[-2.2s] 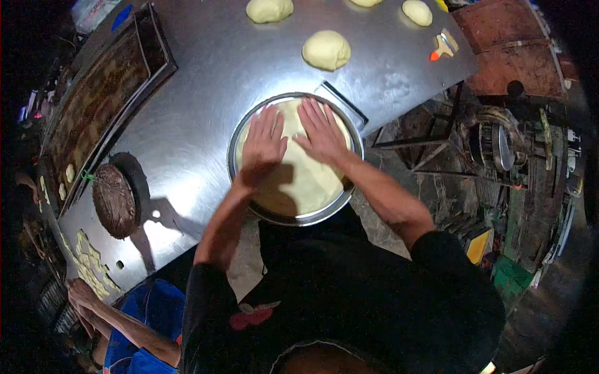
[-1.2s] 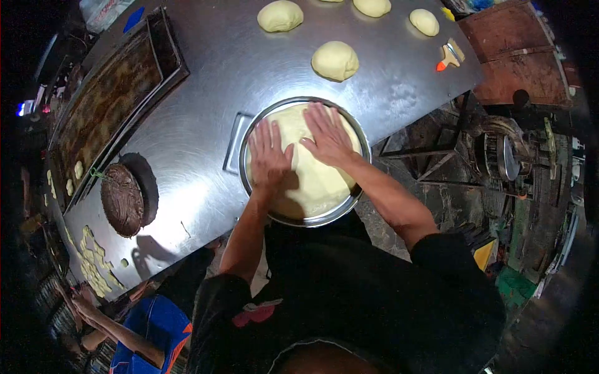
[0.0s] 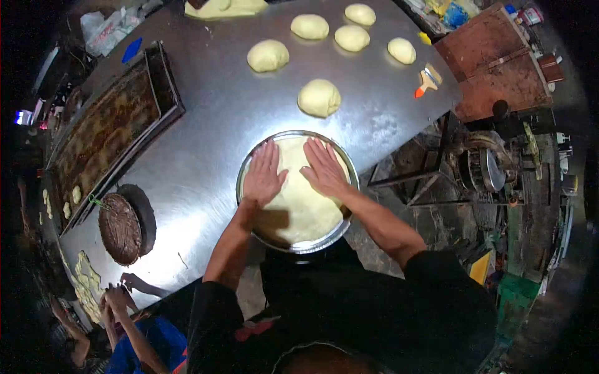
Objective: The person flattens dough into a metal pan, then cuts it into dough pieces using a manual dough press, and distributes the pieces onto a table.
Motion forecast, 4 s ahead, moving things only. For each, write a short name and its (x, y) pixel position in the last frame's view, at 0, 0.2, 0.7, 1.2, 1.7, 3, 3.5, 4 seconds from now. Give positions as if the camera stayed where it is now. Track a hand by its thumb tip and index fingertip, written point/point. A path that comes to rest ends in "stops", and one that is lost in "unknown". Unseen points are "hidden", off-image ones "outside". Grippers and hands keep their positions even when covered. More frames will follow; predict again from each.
round metal pan with handle: (298, 192) (295, 190) (298, 194) (290, 186) (319, 184) (470, 178) (477, 178) (477, 178)
large round sheet of dough: (298, 192) (295, 190) (298, 194) (288, 184) (320, 184) (467, 182) hidden hidden
long metal dough press lever: hidden hidden hidden hidden hidden (538, 128) (529, 159) (515, 191)
left hand: (286, 171)/(275, 147) (278, 176)/(263, 154) (286, 175)/(273, 151) (326, 193)/(323, 168) (293, 243)/(296, 251) (465, 193)/(458, 198) unknown
right hand: (301, 168)/(305, 144) (299, 164)/(301, 144) (298, 169)/(304, 143) (336, 150)/(338, 138) (373, 189)/(378, 187) (512, 201)/(515, 197) unknown

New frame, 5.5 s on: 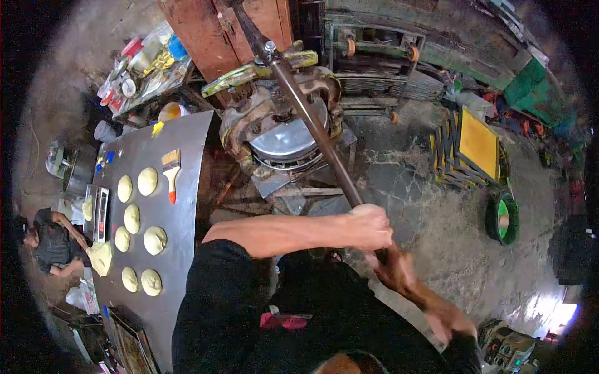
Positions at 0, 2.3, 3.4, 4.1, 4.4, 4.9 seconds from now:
round metal pan with handle: (290, 152) (338, 225) (281, 229) (219, 168) (200, 22) (86, 254)
large round sheet of dough: hidden (341, 227) (283, 231) (229, 184) (204, 32) (80, 248)
small clump of cut dough pieces: hidden hidden hidden (50, 165) (50, 165) (101, 293)
left hand: (369, 243)/(368, 238) (318, 172)/(324, 181) (344, 198)/(338, 217) (322, 204)/(312, 232) (294, 186)/(297, 210) (121, 311)/(120, 322)
right hand: (368, 259)/(378, 243) (366, 282)/(351, 278) (217, 249)/(218, 249) (153, 126)/(155, 134) (197, 38)/(195, 46) (74, 210)/(75, 218)

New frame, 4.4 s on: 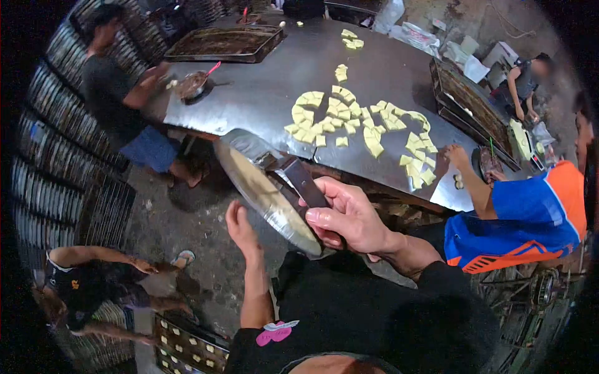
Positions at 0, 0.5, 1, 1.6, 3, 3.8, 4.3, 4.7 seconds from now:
round metal pan with handle: (267, 194) (337, 82) (374, 61) (374, 67) (334, 82) (331, 93) stops
large round sheet of dough: (265, 196) (340, 91) (378, 68) (377, 74) hidden hidden hidden hidden
small clump of cut dough pieces: (342, 72) (347, 94) (348, 98) (346, 66) (339, 72) stops
left hand: (239, 208)/(237, 201) (315, 96)/(312, 91) (350, 96)/(346, 90) (344, 62)/(344, 62) (315, 101)/(319, 100) (320, 112)/(316, 116) stops
right hand: (308, 214)/(300, 204) (368, 81)/(365, 81) (391, 59)/(392, 62) (393, 62)/(394, 66) (330, 100)/(331, 99) (335, 85)/(337, 86) (320, 95)/(322, 95) (329, 111)/(331, 109)

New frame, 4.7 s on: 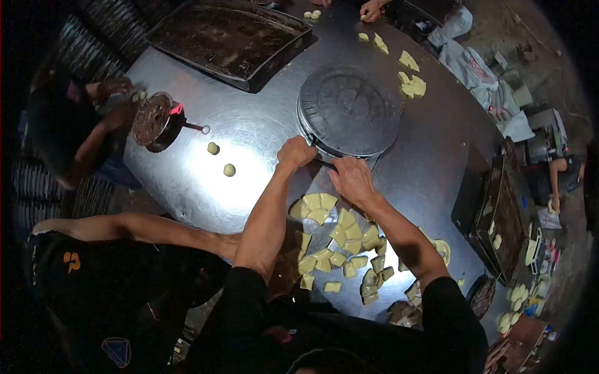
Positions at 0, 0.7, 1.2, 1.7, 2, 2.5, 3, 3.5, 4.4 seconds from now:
round metal pan with handle: (348, 112) (353, 102) (363, 86) (363, 51) (357, 51) (373, 59) hidden hidden (469, 131)
large round sheet of dough: hidden hidden (346, 135) (341, 118) stops
left hand: (311, 151)/(302, 154) (348, 144)/(352, 127) (364, 119)/(368, 106) (368, 93)/(372, 78) (403, 107)/(401, 105) (408, 146)/(409, 136) (263, 271)/(264, 258) (226, 320)/(228, 317) (200, 229)/(203, 226)
right hand: (331, 171)/(336, 167) (339, 147)/(349, 149) (356, 119)/(362, 124) (393, 53)/(397, 69) (388, 57)/(394, 73) (388, 59)/(395, 69) (388, 60)/(400, 66) (394, 69)/(406, 70) (525, 178)/(506, 193)

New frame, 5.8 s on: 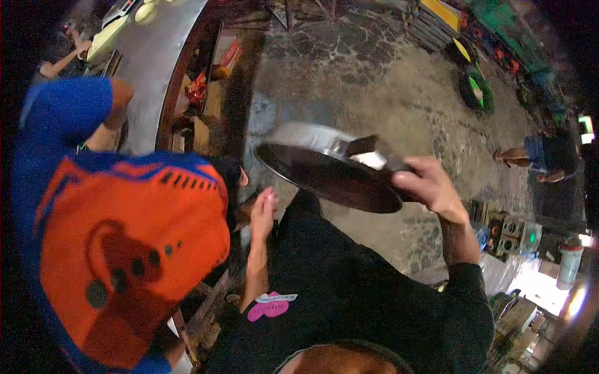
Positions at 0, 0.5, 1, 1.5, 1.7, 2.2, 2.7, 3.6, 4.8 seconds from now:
round metal pan with handle: (329, 170) (342, 20) outside (169, 48) (171, 61) (168, 46) (163, 32) (165, 38) (153, 39)
pastry brush with orange-tipped handle: hidden outside outside outside outside outside (153, 16) (143, 20) outside
left hand: (269, 194)/(271, 189) (289, 18)/(285, 23) (188, 3)/(177, 15) (147, 51)/(141, 63) (150, 61)/(143, 72) (142, 53)/(138, 62) (133, 52)/(131, 59) (132, 58)/(129, 64) (123, 33)/(117, 41)
right hand: (393, 174)/(392, 180) (407, 7)/(404, 11) outside outside outside outside (151, 13)/(151, 14) (144, 11)/(142, 13) outside

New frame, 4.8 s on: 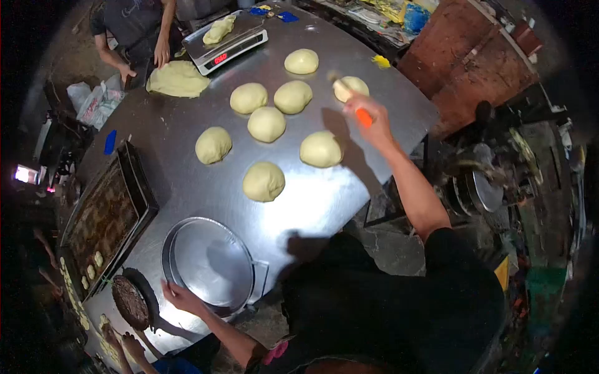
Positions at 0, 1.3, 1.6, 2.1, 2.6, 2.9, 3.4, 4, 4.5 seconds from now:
pastry brush with orange-tipped handle: (349, 97) (391, 116) stops
pale dough ball: (293, 96) (294, 103) (318, 172) (342, 182) (333, 170) stops
pale dough ball: (321, 149) (312, 154) (311, 97) (310, 89) stops
left hand: (171, 282)/(163, 280) (294, 95)/(284, 96) (306, 165)/(295, 165) (331, 171)/(323, 162) (347, 163)/(341, 140) (332, 184)/(321, 161) (342, 178)/(334, 167) (367, 214)/(360, 189) (339, 207)/(331, 195)
right hand: (345, 115)/(347, 111) (317, 141)/(319, 132) (321, 84)/(325, 74) (337, 158)/(336, 158) (314, 176)/(304, 153) (325, 160)/(316, 139) (335, 162)/(329, 153) (301, 179)/(294, 157) (340, 180)/(336, 160)

